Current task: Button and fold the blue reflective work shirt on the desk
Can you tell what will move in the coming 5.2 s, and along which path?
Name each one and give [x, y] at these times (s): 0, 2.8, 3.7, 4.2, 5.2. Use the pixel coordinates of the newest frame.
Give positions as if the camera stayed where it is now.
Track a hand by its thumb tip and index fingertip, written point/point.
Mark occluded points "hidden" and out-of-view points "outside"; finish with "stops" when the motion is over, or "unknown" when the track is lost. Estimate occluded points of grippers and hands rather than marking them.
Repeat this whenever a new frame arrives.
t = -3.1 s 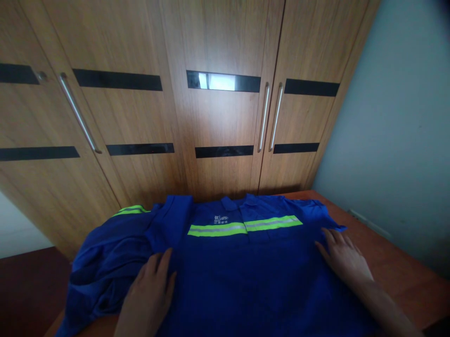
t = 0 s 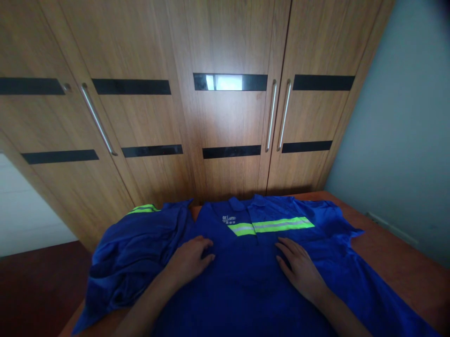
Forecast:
blue reflective work shirt: [252, 271] [267, 258] [264, 262] stops
left hand: [211, 252]/[215, 246] [220, 255]/[221, 237] [221, 255]/[221, 238] [220, 256]/[221, 238] [227, 232]/[221, 218]

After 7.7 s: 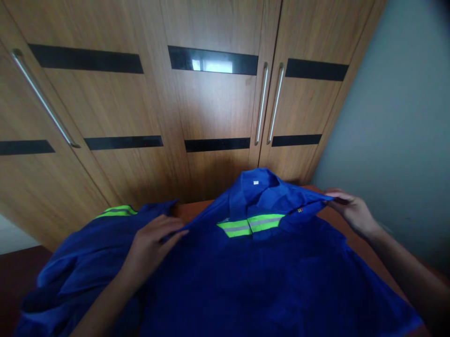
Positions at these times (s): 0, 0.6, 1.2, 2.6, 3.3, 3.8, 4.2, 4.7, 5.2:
blue reflective work shirt: [257, 267] [269, 292] [270, 303] [272, 301] [270, 304] [271, 305] [270, 304] [271, 301] [267, 301]
left hand: [185, 233]/[188, 229] [183, 334]/[196, 332] [169, 335]/[183, 328] outside/[272, 297] [229, 297]/[241, 290] [232, 309]/[244, 308] outside outside/[269, 315] [263, 291]/[257, 254]
right hand: [325, 202]/[323, 199] [348, 256]/[344, 246] [364, 248]/[357, 232] [297, 303]/[277, 275] [319, 286]/[304, 267] [332, 303]/[319, 296] [357, 334]/[336, 330] [295, 332]/[277, 297] [265, 278]/[254, 252]

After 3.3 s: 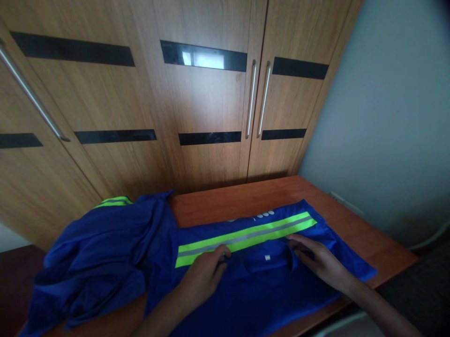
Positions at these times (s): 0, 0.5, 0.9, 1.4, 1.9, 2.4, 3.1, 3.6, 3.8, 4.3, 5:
blue reflective work shirt: [257, 270] [258, 268] [257, 268] [258, 266] [255, 268] [255, 268] [256, 266] [268, 265] [271, 263] [263, 256] [263, 259]
left hand: [222, 267]/[233, 260] [225, 273]/[234, 272] [219, 301]/[238, 304] [247, 318]/[256, 277] [251, 261]/[246, 233] [250, 261]/[246, 233] [201, 262]/[202, 237] [272, 295]/[265, 255] [278, 302]/[272, 260] [260, 259]/[254, 233] [261, 247]/[260, 230]
right hand: [297, 253]/[286, 240] [306, 264]/[296, 260] [323, 283]/[308, 282] [277, 287]/[262, 263] [253, 251]/[245, 232] [249, 247]/[243, 228] [293, 228]/[292, 215] [316, 216]/[310, 224] [315, 218]/[305, 223] [304, 201]/[296, 200] [279, 182]/[273, 178]

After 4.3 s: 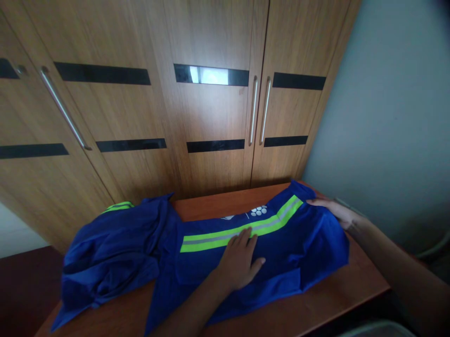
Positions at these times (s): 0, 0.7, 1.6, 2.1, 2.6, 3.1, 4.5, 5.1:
blue reflective work shirt: [267, 257] [267, 258] [211, 265] [210, 263] [212, 264] [212, 269] [215, 270] [225, 268]
left hand: [264, 260]/[258, 235] [265, 248]/[264, 232] [238, 301]/[238, 296] [213, 281]/[214, 264] [201, 276]/[196, 259] [206, 291]/[193, 275] [184, 251]/[185, 238] [207, 248]/[207, 231]
right hand: [306, 204]/[299, 203] [281, 185]/[275, 182] [168, 258]/[180, 241] [243, 283]/[238, 239] [272, 291]/[253, 258] [279, 298]/[251, 268] [278, 299]/[252, 271] [248, 248]/[246, 226]

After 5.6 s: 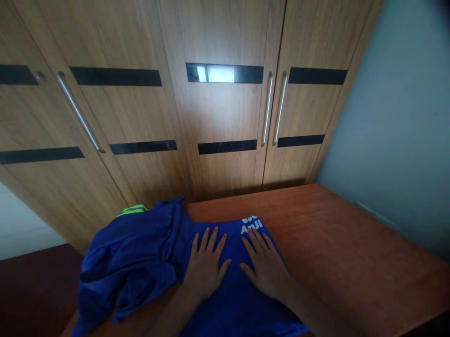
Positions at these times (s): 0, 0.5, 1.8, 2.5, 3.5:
blue reflective work shirt: [238, 279] [262, 270] [304, 212] [314, 206] [316, 209]
crumpled blue reflective garment: [130, 257] [130, 257] [130, 257] [130, 257] [148, 256]
right hand: [242, 266]/[242, 240] [270, 253]/[262, 231] [298, 215]/[299, 206] [292, 217]/[297, 207] [276, 230]/[271, 218]

